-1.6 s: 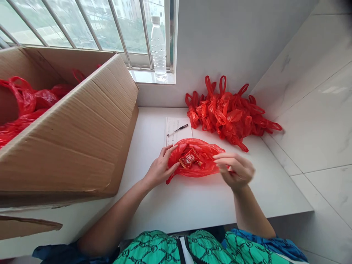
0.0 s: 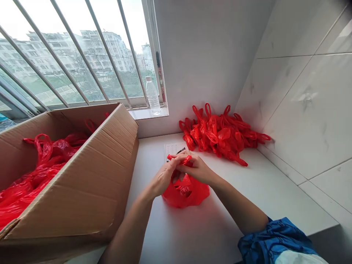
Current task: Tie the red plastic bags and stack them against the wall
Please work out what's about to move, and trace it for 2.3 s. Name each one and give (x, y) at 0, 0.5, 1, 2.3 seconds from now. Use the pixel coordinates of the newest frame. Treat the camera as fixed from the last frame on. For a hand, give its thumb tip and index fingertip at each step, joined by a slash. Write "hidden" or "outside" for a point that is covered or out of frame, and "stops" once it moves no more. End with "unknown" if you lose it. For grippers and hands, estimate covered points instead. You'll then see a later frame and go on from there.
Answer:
left hand: (178, 161)/(191, 161) (176, 158)/(177, 155) (183, 164)/(186, 159) (184, 191)/(183, 177)
right hand: (177, 166)/(171, 159) (185, 160)/(181, 160) (188, 166)/(184, 168) (181, 201)/(181, 171)

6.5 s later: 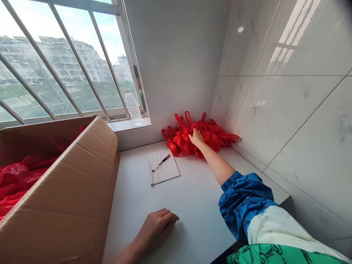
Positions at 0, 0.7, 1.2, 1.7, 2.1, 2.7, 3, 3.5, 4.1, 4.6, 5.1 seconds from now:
knotted red plastic bag: (196, 133) (187, 142) (175, 200) (173, 195) (171, 195) (172, 195) (173, 195) (174, 199) (171, 196) (173, 200) (173, 200)
left hand: (172, 219)/(178, 221) (168, 206)/(170, 196) (163, 197)/(162, 188) (156, 192)/(159, 186) (168, 198)/(171, 185) unknown
right hand: (188, 135)/(191, 130) (191, 139)/(189, 132) (180, 179)/(178, 172) (183, 184)/(180, 182) (175, 203)/(170, 183) (174, 209)/(171, 181) (174, 209)/(171, 181) (179, 194)/(183, 190) (180, 195)/(179, 185) unknown

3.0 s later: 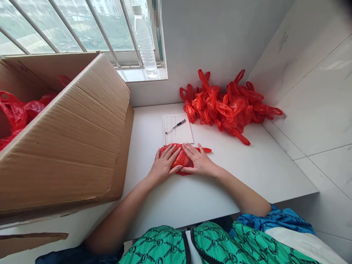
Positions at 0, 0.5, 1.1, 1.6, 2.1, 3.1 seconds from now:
knotted red plastic bag: (181, 158) (181, 162) (179, 160) (180, 162) (181, 163) (145, 231)
left hand: (181, 165)/(181, 149) (174, 158)/(171, 147) (170, 159)/(170, 154) (179, 167)/(177, 147) (179, 167)/(178, 148) (141, 206)/(144, 201)
right hand: (181, 170)/(181, 146) (188, 159)/(192, 155) (189, 161)/(190, 152) unknown

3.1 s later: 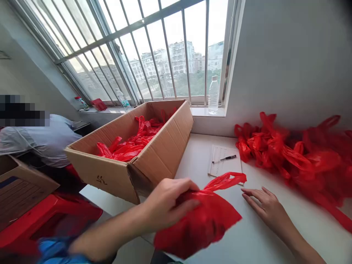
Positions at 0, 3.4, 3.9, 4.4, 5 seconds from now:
knotted red plastic bag: (197, 222) (136, 131) hidden hidden hidden
knotted red plastic bag: hidden hidden hidden (275, 141) (257, 163)
left hand: (198, 202)/(199, 200) (136, 138)/(139, 130) unknown

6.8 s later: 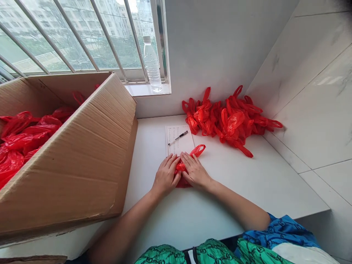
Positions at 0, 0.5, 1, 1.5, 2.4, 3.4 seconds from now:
left hand: (179, 171)/(182, 158) (179, 171)/(182, 157) (179, 171)/(182, 159) (180, 171)/(182, 159) (176, 164)/(173, 166) (176, 167)/(173, 153)
right hand: (183, 171)/(180, 156) (182, 171)/(179, 156) (182, 171)/(179, 157) (182, 171)/(180, 156) (191, 166)/(192, 163) (199, 163)/(190, 158)

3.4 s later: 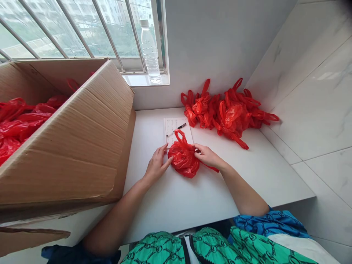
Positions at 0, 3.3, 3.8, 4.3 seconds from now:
right hand: (196, 154)/(187, 149) (186, 155)/(182, 155) (193, 149)/(189, 148) (223, 131)/(230, 126)

